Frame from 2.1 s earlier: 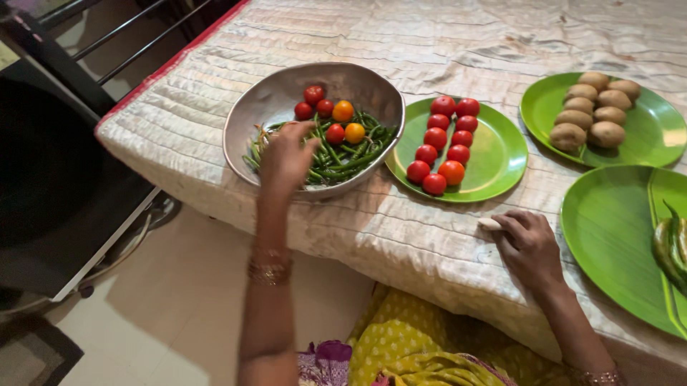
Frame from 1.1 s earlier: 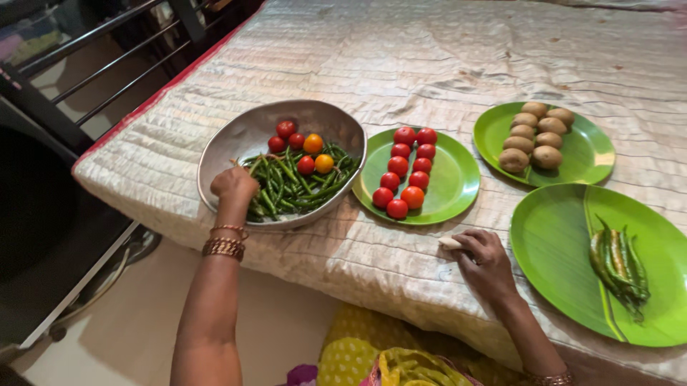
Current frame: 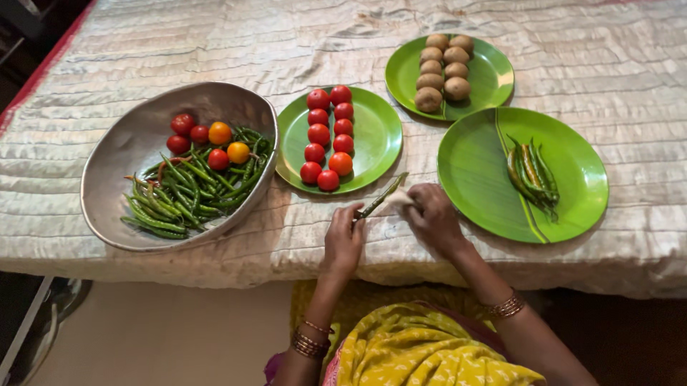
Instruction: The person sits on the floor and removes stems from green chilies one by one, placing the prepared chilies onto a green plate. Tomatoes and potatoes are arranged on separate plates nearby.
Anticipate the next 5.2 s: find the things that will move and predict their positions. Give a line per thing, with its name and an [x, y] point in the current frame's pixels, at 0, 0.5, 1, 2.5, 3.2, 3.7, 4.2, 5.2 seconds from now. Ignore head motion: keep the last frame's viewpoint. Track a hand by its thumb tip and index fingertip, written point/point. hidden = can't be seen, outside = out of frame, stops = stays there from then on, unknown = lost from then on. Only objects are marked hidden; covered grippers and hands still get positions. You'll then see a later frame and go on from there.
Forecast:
small white cloth wad: [399, 197] [378, 207] [384, 200] [394, 194] [365, 216] [402, 190] [365, 216] [368, 212]
left hand: [363, 220]/[362, 204] [377, 228]/[373, 217] [370, 220]/[365, 212] [372, 222]/[368, 214] [367, 224]/[362, 220] [370, 224]/[366, 216] [368, 225]/[362, 222] [371, 220]/[364, 215]
right hand: [402, 208]/[408, 203] [381, 217]/[379, 200] [389, 206]/[388, 191] [401, 199]/[401, 185] [374, 231]/[369, 209] [417, 196]/[411, 180] [373, 232]/[367, 208] [376, 228]/[371, 205]

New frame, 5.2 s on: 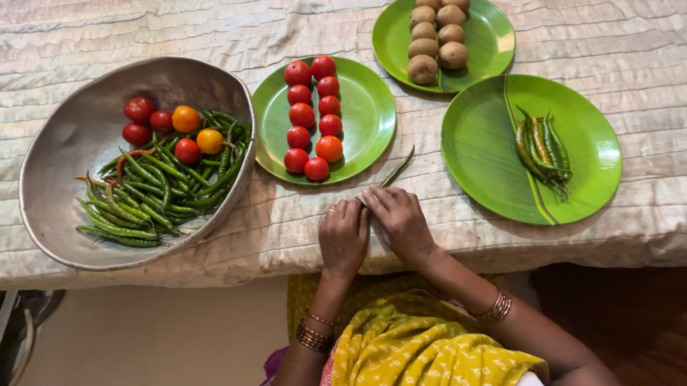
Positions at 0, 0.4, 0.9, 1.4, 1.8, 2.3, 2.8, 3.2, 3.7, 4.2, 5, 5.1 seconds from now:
long green chili: [391, 177] [388, 185] [396, 177] [390, 185] [388, 188] [399, 179] [391, 190] [378, 194] [388, 182] stops
small white cloth wad: [364, 199] [395, 161] [374, 192] [399, 165] [397, 166] [365, 201] [399, 166] [391, 182] [404, 169] [399, 168] stops
right hand: [374, 218]/[368, 192] [413, 162]/[400, 150] [377, 195]/[375, 179] [411, 165]/[403, 154] [406, 167]/[401, 154] [379, 212]/[366, 194] [409, 170]/[403, 158] [390, 193]/[392, 174] [417, 171]/[409, 158] [406, 177]/[405, 159] [413, 163]/[407, 153] [412, 172]/[409, 155]

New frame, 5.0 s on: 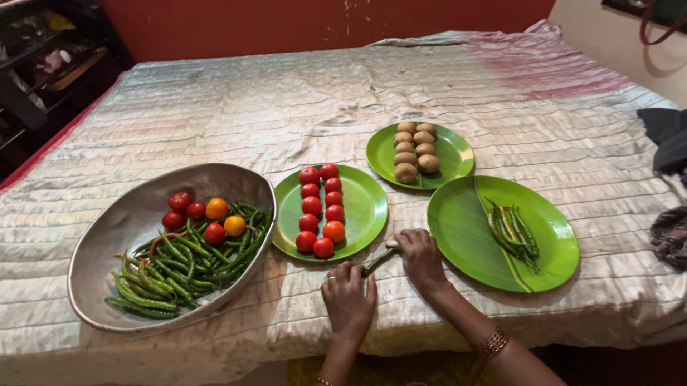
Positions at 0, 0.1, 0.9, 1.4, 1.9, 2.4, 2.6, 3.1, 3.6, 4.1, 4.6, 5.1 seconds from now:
small white cloth wad: [392, 244] [391, 243] [388, 237] [361, 270] [383, 237] [381, 246] [382, 243] [384, 236] [379, 245] [378, 258] [381, 254] [385, 250]
right hand: [402, 243]/[397, 235] [402, 251]/[398, 236] [401, 239]/[393, 228] [374, 275]/[367, 260] [399, 242]/[387, 228] [394, 248]/[384, 237] [375, 283]/[369, 264] [398, 240]/[388, 230] [382, 254]/[378, 243] [382, 271]/[378, 255] [386, 261]/[383, 250] [389, 258]/[385, 246]

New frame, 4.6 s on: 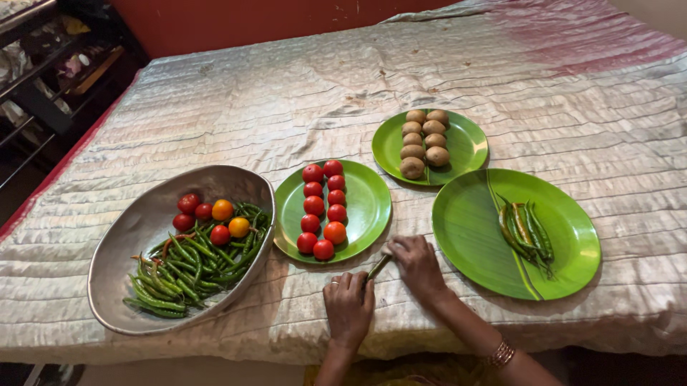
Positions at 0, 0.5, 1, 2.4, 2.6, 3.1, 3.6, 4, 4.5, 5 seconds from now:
small white cloth wad: [386, 250] [390, 246] [376, 258] [393, 246] [384, 256] [381, 255] [385, 252] [372, 267] [390, 251] [367, 270]
right hand: [392, 257]/[388, 246] [394, 255]/[389, 242] [380, 265]/[377, 251] [402, 260]/[397, 242] [386, 262]/[383, 248] [383, 261]/[382, 249] [391, 258]/[386, 246] [375, 274]/[372, 259] [395, 257]/[389, 243] [374, 280]/[370, 265]

